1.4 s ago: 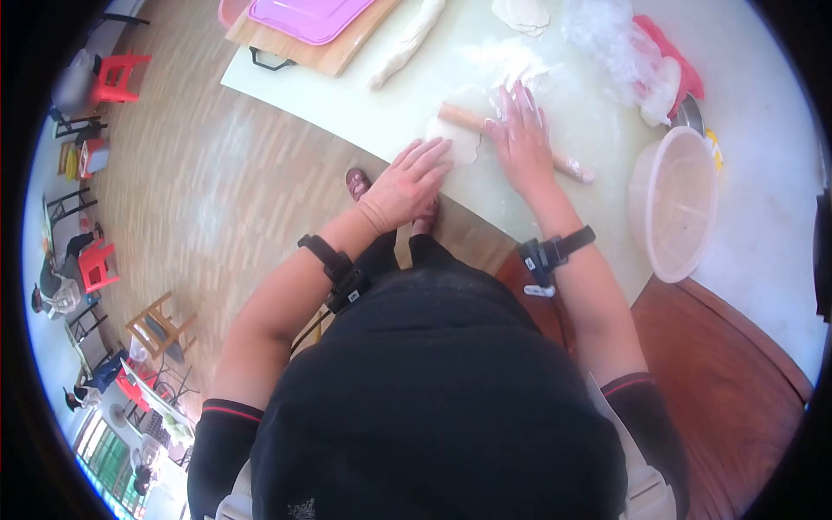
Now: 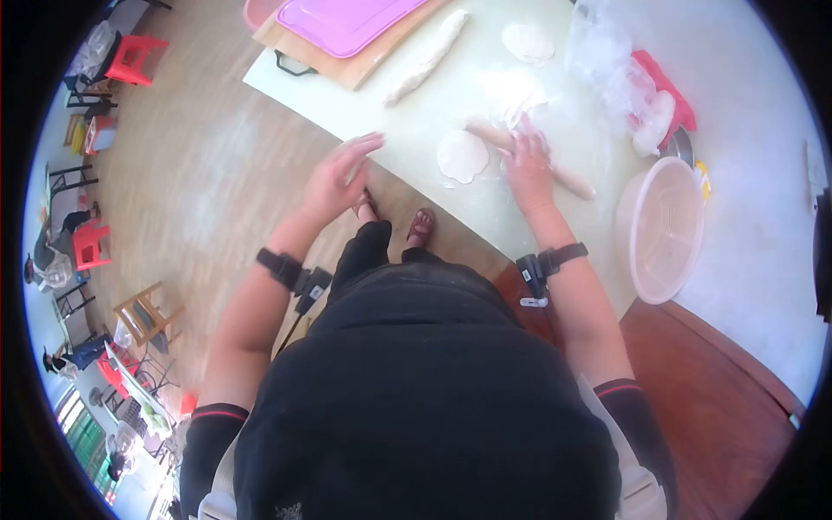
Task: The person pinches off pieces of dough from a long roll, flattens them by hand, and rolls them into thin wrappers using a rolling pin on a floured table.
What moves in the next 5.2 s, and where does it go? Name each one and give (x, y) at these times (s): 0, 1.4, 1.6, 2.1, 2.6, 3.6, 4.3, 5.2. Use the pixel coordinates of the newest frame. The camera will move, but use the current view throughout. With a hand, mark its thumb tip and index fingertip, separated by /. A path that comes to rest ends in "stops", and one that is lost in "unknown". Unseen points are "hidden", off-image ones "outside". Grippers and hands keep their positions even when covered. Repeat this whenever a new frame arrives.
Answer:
wooden rolling pin: (530, 159) (572, 183) stops
round dough wrapper: (463, 155) (460, 157) (473, 135) (365, 126) (360, 96) (384, 106) (395, 119) (478, 151)
left hand: (366, 168)/(382, 147) (260, 258)/(259, 249) (252, 234)/(254, 227) (375, 120)/(385, 84) (362, 85)/(363, 74) (397, 91)/(396, 87) (400, 94)/(399, 94) (480, 138)/(479, 127)
right hand: (502, 154)/(511, 135) (473, 156)/(484, 152) (474, 135)/(484, 134) (357, 101)/(363, 92) (387, 89)/(389, 83) (411, 92)/(415, 90) (414, 106)/(417, 102) (496, 170)/(501, 161)

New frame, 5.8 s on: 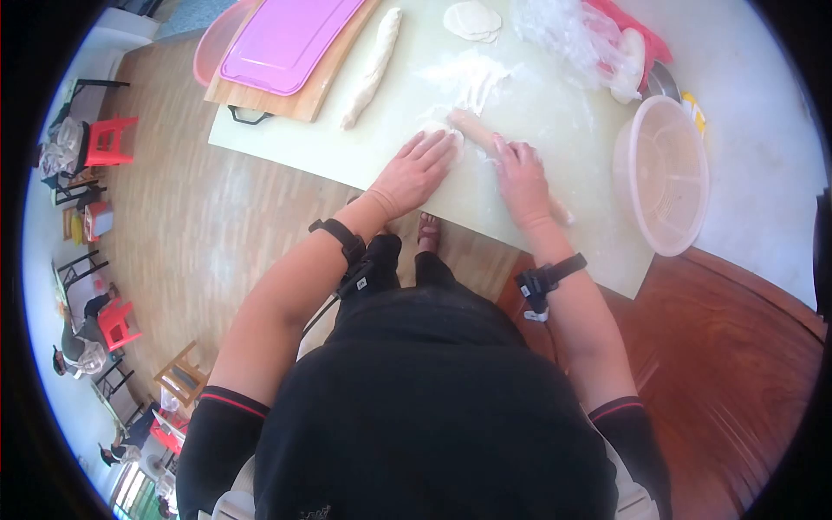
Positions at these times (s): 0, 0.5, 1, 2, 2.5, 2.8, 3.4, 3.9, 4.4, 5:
wooden rolling pin: (511, 164) (500, 155) (488, 159) (478, 169) (492, 154) (487, 154) (476, 158) (465, 175) stops
left hand: (438, 173)/(454, 151) (437, 171)/(451, 148) (431, 171)/(442, 150) (417, 189)/(430, 159) (412, 195)/(423, 168) (412, 191)/(422, 165) (410, 191)/(420, 165) (374, 183)/(381, 156) (368, 198)/(385, 176) (324, 416)/(330, 386)
right hand: (497, 167)/(494, 138) (485, 162)/(485, 132) (459, 152)/(466, 117) (445, 166)/(457, 125) (474, 151)/(472, 120) (472, 151)/(468, 123) (453, 163)/(456, 130) (440, 197)/(442, 150) (452, 179)/(449, 138) (456, 172)/(453, 134)

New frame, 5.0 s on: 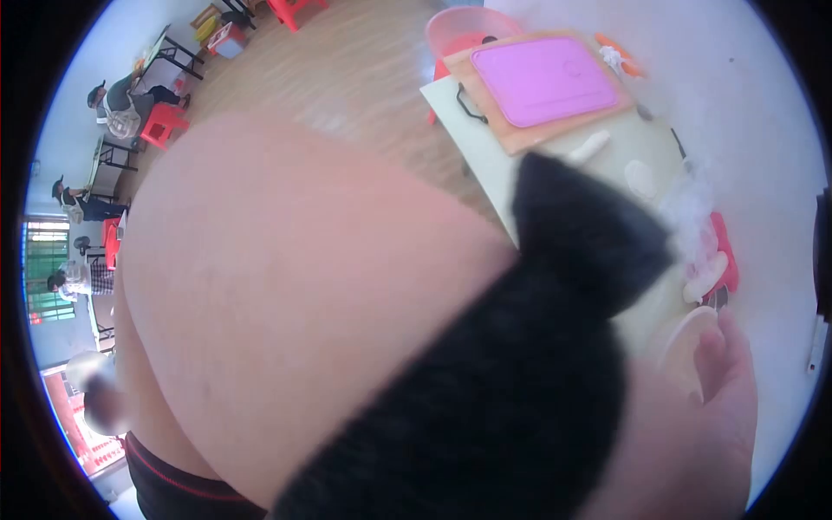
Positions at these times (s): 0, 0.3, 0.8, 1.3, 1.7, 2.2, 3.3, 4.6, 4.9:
wooden rolling pin: (576, 273) (576, 275) (575, 273) (575, 270) (583, 276) (600, 262) (592, 264) (590, 278) (588, 279)
left hand: (490, 350)/(518, 329) (542, 442)/(575, 416) (326, 361)/(324, 355) (339, 315)/(339, 311) (323, 295)/(324, 291) (318, 293)/(320, 288) (392, 230)/(404, 218) (535, 263)/(558, 251) (536, 259)/(558, 252)

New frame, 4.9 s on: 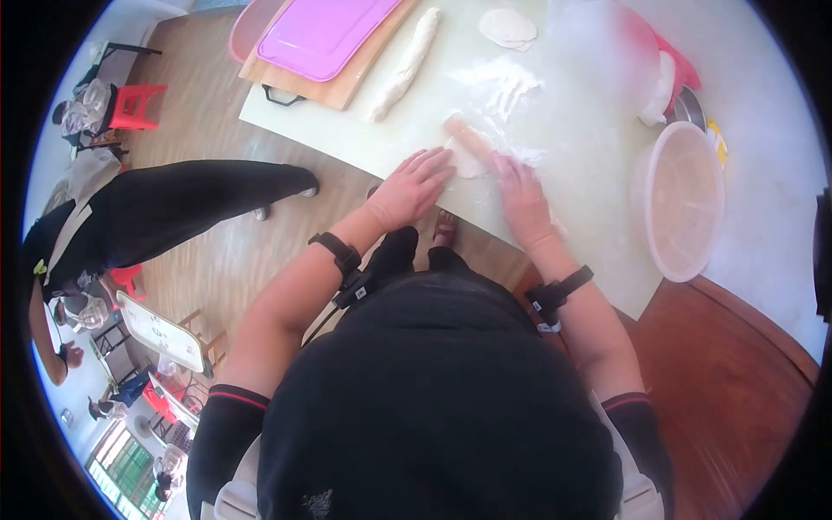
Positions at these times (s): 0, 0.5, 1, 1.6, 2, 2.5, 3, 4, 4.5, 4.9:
wooden rolling pin: (507, 172) (560, 157) (544, 163) (552, 168) (554, 167) (549, 162) (549, 152) (538, 161) (585, 166) (585, 166)
round dough wrapper: (468, 155) (472, 151) (464, 153) (474, 158) (475, 160) (512, 80) (502, 25) stops
long dough roll: (407, 65) (407, 65) (407, 65) (407, 65) (407, 65) (407, 65) (407, 65) (406, 60) (366, 88) (364, 94)
left hand: (437, 188)/(452, 168) (453, 148)/(446, 138) (455, 141)/(451, 135) (470, 145)/(472, 131) (481, 155)/(489, 145) (520, 70)/(519, 59) (455, 37)/(459, 25) (406, 60)/(392, 31) (363, 67)/(365, 50) (367, 76)/(378, 51)
right hand: (507, 186)/(502, 154) (516, 157)/(515, 135) (478, 153)/(467, 130) (551, 196)/(569, 176) (550, 193)/(569, 173) (551, 195)/(569, 178) (557, 195)/(572, 176) (548, 198)/(566, 179) (569, 200)/(587, 188) (570, 176)/(598, 160)

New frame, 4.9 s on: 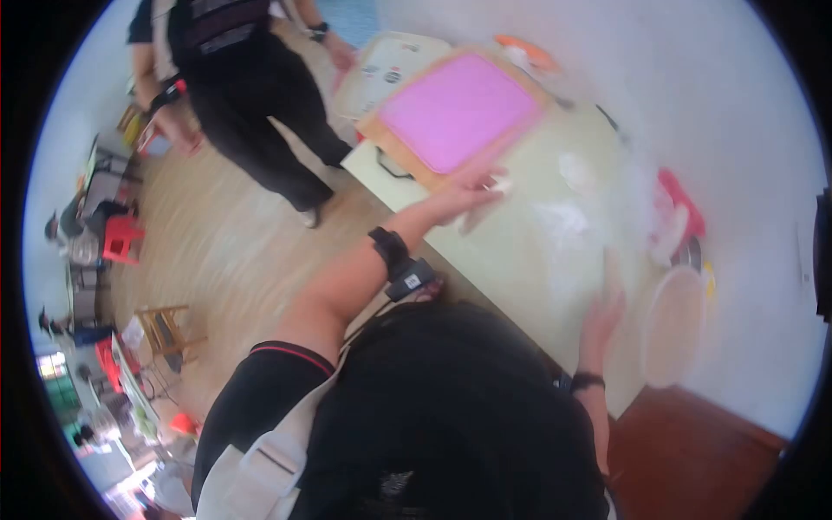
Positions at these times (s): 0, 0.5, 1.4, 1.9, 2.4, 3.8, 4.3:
long dough roll: (478, 200) (511, 212) (500, 219) (508, 220) (512, 220) hidden (506, 200)
small dough piece: hidden hidden hidden hidden hidden (569, 247) (578, 270)
left hand: (499, 195)/(506, 175) (515, 208)/(529, 194) (536, 245)/(534, 238) (537, 231)/(546, 223) (537, 236)/(539, 227) (541, 196)/(543, 177) (572, 263)/(567, 261)
right hand: (594, 298)/(616, 289) (525, 241)/(531, 223) (534, 248)/(540, 237) (536, 240)/(539, 234) (542, 232)/(539, 230) (565, 252)/(569, 247) (574, 276)/(582, 265)

